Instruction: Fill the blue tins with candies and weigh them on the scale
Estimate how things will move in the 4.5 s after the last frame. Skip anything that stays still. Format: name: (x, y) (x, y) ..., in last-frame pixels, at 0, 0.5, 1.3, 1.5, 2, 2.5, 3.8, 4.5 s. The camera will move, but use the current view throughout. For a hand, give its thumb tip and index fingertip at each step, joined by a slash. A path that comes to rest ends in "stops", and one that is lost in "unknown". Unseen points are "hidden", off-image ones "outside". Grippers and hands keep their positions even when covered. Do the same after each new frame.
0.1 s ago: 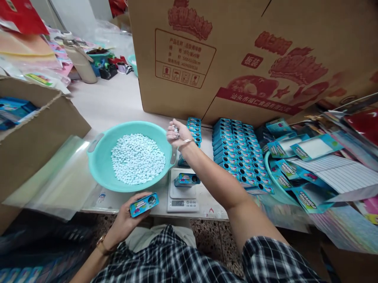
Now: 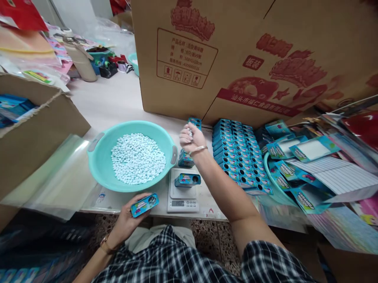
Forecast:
blue candy tin: (145, 205) (152, 198) stops
handful of pale blue candies: (190, 134) (222, 174) (211, 171) (212, 171) (238, 178) (233, 179) (210, 174) (245, 183)
left hand: (150, 209)/(150, 196) (139, 224)/(134, 207) (196, 183)/(198, 175) (197, 184)/(199, 175) (170, 175)/(167, 160) (180, 179)/(183, 171) (189, 174)/(191, 171) (164, 173)/(167, 165)
right hand: (188, 122)/(189, 128) (225, 159)/(224, 166) (218, 161)/(212, 167) (220, 160)/(214, 166) (239, 169)/(238, 175) (235, 170)/(234, 176) (216, 159)/(212, 164) (248, 171)/(248, 178)

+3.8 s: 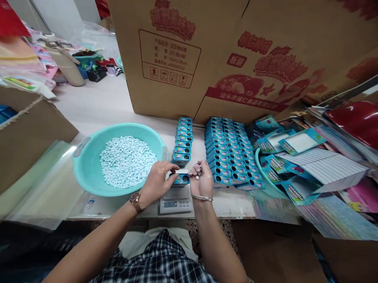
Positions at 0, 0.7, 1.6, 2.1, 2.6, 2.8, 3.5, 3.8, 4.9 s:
blue candy tin: (181, 179) (177, 180) (193, 165) (204, 165) (197, 164) stops
blue candy tin: (138, 201) (138, 201) hidden hidden (149, 198) (147, 199) (184, 179) stops
handful of pale blue candies: (198, 173) (234, 179) (229, 185) (235, 187) (234, 189) (212, 186) (216, 185) (218, 185) (194, 168)
left hand: (178, 174)/(180, 171) (150, 175)/(153, 166) (189, 169)/(192, 165) (202, 168)/(204, 162) (149, 209)/(152, 189) (145, 210)/(150, 192) (180, 184)/(185, 161) (158, 184)/(146, 158) (188, 182)/(189, 172)
right hand: (203, 157)/(200, 163) (236, 168)/(236, 174) (232, 175)/(232, 180) (236, 178)/(236, 183) (238, 181)/(237, 185) (211, 176)/(211, 181) unknown

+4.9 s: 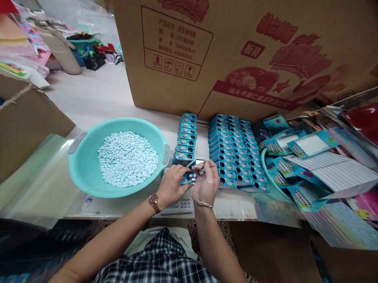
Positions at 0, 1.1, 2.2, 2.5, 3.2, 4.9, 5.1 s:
blue candy tin: (188, 178) (176, 183) (181, 181) (186, 178) (183, 180) stops
handful of pale blue candies: (199, 171) hidden (208, 164) (204, 169) (229, 173) hidden hidden
left hand: (191, 184)/(193, 174) (106, 175)/(91, 162) (177, 190)/(178, 170) (190, 184)/(192, 168) (168, 186)/(167, 169) (176, 159)/(179, 156) (156, 164)/(158, 159)
right hand: (207, 162)/(206, 163) (129, 181)/(129, 167) (215, 156)/(214, 156) (212, 161)/(210, 164) (234, 168)/(235, 170) (217, 173)/(213, 174) (217, 174)/(214, 173)

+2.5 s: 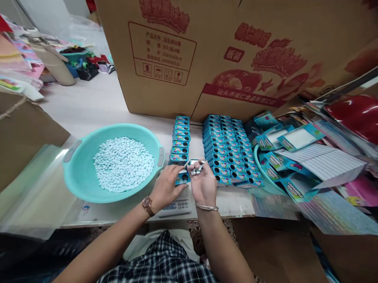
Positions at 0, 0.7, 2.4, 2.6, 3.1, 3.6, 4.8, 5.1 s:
turquoise basin of candies: (113, 163) (113, 163) (113, 163) (113, 163) (113, 163) (113, 163) (112, 163) (102, 163)
handful of pale blue candies: (197, 168) (221, 170) hidden hidden hidden hidden hidden hidden
left hand: (185, 184)/(186, 168) (162, 186)/(161, 170) (168, 160)/(171, 156) (149, 166)/(151, 160) (141, 190)/(143, 184) (140, 193)/(143, 187) (131, 196)/(130, 189) (107, 200)/(108, 192)
right hand: (204, 159)/(203, 162) (226, 164)/(227, 166) (210, 171)/(207, 172) (210, 172)/(208, 171) (201, 172)/(198, 177) (208, 170)/(205, 175) (165, 166)/(159, 161) (136, 169)/(134, 153)

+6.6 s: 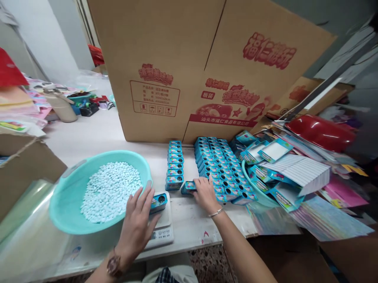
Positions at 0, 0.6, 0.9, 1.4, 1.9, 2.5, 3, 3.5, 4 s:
blue candy tin: (190, 187) (179, 188) stops
blue candy tin: (157, 203) (182, 206) (189, 198) (185, 199) (185, 199) (185, 199) (183, 198) (179, 198) (179, 198)
turquoise basin of candies: (101, 191) (101, 191) (101, 191) (101, 191) (108, 190) (93, 151) stops
white digital scale: (157, 222) (157, 222) (157, 222) (157, 222) (146, 228) (110, 227) (122, 220) (122, 220) hidden
left hand: (155, 213)/(155, 194) (179, 210)/(185, 200) (185, 203)/(191, 192) (137, 232)/(127, 217) (100, 216)/(102, 213) (94, 168)/(96, 162) unknown
right hand: (194, 190)/(193, 183) (188, 191)/(191, 177) (199, 196)/(197, 187) (181, 219)/(181, 212) (164, 222)/(172, 207) (134, 223)/(141, 206) (192, 191)/(193, 184) (190, 211)/(191, 206) (180, 200)/(188, 194)

